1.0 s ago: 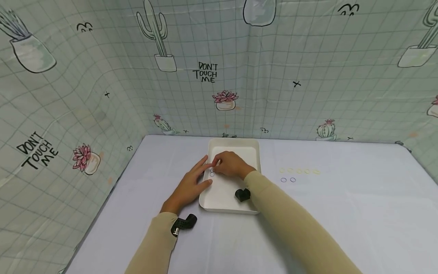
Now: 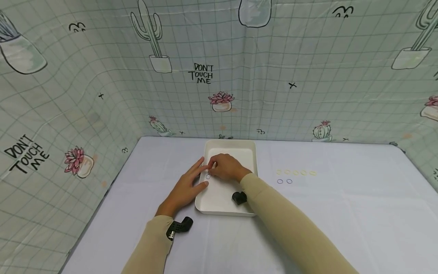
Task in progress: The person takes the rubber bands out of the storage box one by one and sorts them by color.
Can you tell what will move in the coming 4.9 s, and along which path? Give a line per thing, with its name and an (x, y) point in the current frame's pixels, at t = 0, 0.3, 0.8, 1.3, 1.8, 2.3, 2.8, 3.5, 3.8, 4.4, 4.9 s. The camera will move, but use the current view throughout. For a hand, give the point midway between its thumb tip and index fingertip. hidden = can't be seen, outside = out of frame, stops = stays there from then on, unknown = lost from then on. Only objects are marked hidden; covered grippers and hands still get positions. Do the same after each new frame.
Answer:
blue rubber band: (209, 171) (210, 170) (213, 167) (212, 165) (216, 157) (226, 164) (248, 168) (274, 176) (289, 174) (300, 177) (298, 180)
right hand: (211, 171) (212, 170) (215, 165) (215, 163) (218, 155) (227, 163) (249, 165) (275, 172) (288, 171) (301, 173) (300, 177)

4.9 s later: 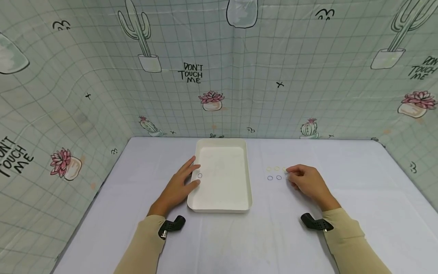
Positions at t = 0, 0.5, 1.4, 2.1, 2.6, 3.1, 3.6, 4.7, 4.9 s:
right hand: (289, 173) (289, 174) (288, 173) (291, 170) (288, 165) (278, 167) (254, 164) (209, 158) (206, 158)

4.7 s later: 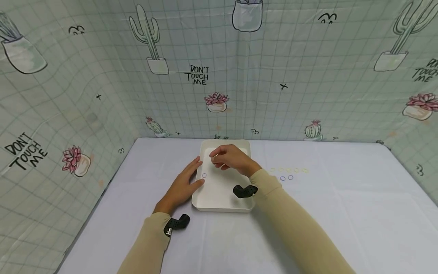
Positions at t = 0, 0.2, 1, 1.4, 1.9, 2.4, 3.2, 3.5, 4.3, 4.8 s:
blue rubber band: (204, 176) (204, 176) (204, 176) (204, 176) (204, 174) (207, 172) (216, 162) (219, 166) (245, 164) (266, 167)
right hand: (213, 158) (210, 158) (210, 168) (208, 171) (206, 172) (210, 172) (218, 159) (220, 164) (247, 161) (268, 163)

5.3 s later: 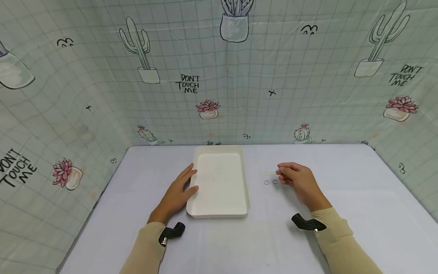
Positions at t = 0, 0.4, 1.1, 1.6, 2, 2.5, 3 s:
blue rubber band: (278, 170) (286, 174) (293, 178) stops
right hand: (277, 167) (286, 169) (294, 172) (292, 176) stops

